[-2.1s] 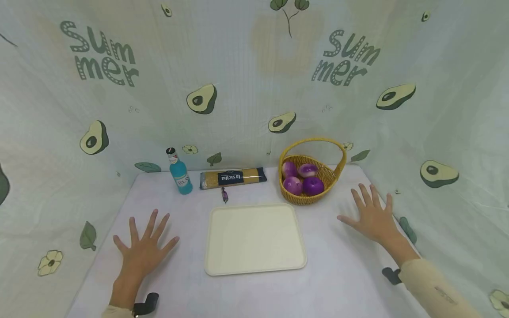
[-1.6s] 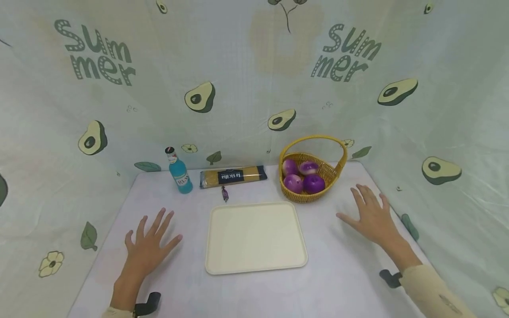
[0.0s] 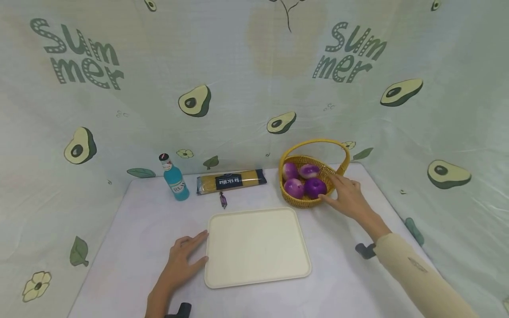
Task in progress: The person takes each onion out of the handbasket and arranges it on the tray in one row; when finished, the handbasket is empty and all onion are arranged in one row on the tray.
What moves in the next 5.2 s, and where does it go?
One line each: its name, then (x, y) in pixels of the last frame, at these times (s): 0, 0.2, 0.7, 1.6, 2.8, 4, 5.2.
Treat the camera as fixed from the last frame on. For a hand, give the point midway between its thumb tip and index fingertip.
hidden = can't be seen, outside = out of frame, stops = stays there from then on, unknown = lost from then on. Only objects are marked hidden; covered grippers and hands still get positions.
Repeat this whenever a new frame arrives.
right hand: (328, 186) (326, 185) (322, 184) (317, 184) (318, 185) (320, 182) (312, 188)

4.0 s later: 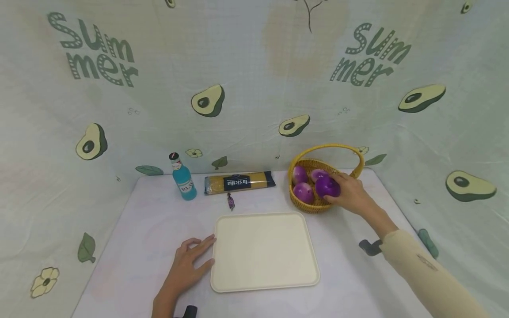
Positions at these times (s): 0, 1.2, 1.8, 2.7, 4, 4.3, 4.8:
dark purple onion: (328, 186) (320, 192) (313, 197) (296, 202) (271, 209) (267, 211) (258, 214)
right hand: (331, 187) (324, 193) (316, 197) (299, 204) (274, 212) (268, 214) (261, 218)

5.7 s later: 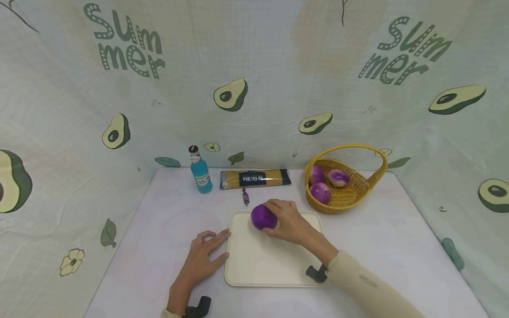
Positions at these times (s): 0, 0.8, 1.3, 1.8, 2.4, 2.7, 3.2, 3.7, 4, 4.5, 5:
dark purple onion: (264, 217) (255, 220) (250, 220) (246, 220) stops
right hand: (265, 221) (255, 223) (249, 223) (246, 223) (244, 225) (243, 224) (251, 221) (275, 210) (287, 205) (304, 197) (317, 194)

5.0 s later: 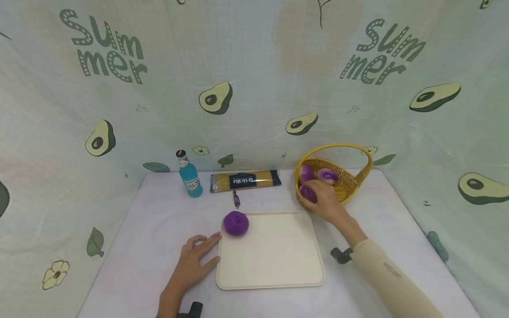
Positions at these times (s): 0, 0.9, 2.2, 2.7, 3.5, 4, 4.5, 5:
right hand: (305, 193) (315, 190) (316, 191) (320, 189) (323, 189) (323, 190) (322, 190) (317, 195)

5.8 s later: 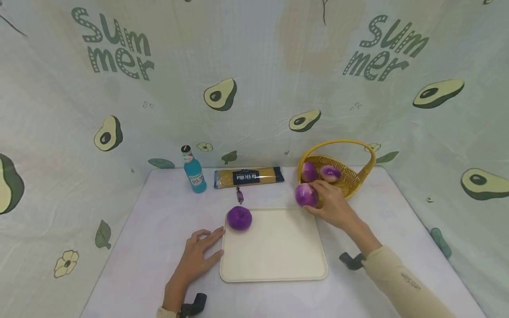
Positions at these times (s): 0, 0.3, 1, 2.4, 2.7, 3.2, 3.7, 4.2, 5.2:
round pale purple onion: (307, 195) (302, 198) (294, 199) (280, 207) (278, 207) (272, 210) (269, 211) (267, 212) (263, 213)
right hand: (310, 197) (305, 200) (297, 201) (282, 209) (279, 210) (274, 212) (271, 213) (268, 215) (265, 215)

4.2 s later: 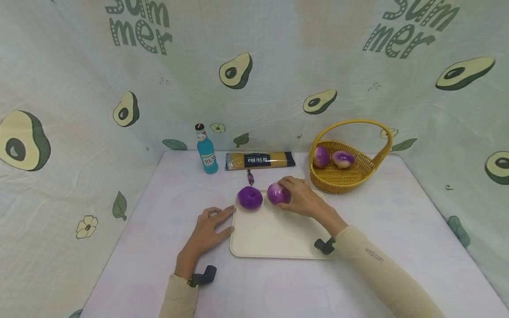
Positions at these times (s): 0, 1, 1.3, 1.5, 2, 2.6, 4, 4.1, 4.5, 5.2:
right hand: (280, 197) (277, 197) (278, 197) (280, 196) (294, 189) (320, 179) (349, 161) (350, 160) (351, 157) (353, 157)

